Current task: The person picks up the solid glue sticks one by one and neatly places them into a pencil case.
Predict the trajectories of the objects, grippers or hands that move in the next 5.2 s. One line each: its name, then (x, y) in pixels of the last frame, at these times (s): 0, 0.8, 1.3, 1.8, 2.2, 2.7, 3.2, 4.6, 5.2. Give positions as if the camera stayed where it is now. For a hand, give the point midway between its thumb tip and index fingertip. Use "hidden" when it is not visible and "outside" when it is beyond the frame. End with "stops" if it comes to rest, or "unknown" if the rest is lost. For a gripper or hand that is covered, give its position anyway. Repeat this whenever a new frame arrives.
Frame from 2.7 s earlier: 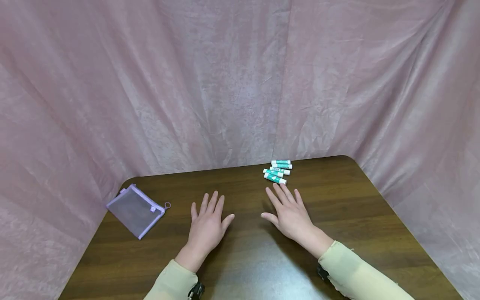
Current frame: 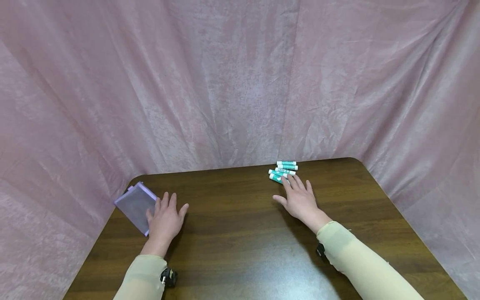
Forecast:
purple mesh pencil case: (143, 209) (143, 209) (143, 209) (145, 210) (149, 210) (161, 210) (170, 208) (182, 206) (187, 205)
left hand: (179, 199) (172, 202) (171, 204) (174, 208) (179, 210) (190, 214) (197, 215) (207, 217) (211, 217)

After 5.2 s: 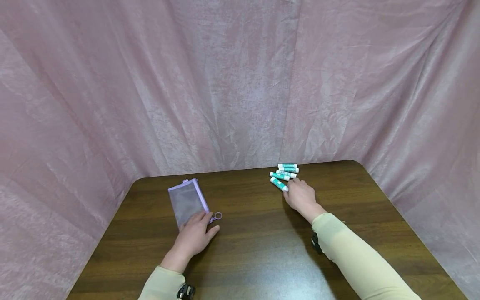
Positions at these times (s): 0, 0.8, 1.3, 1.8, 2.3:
purple mesh pencil case: (190, 207) (196, 206) (198, 206) (202, 205) (205, 204)
green and white glue stick: (279, 184) (279, 186) (280, 189) (281, 191) (281, 194)
left hand: (213, 219) (219, 220) (221, 220) (223, 221) (227, 221)

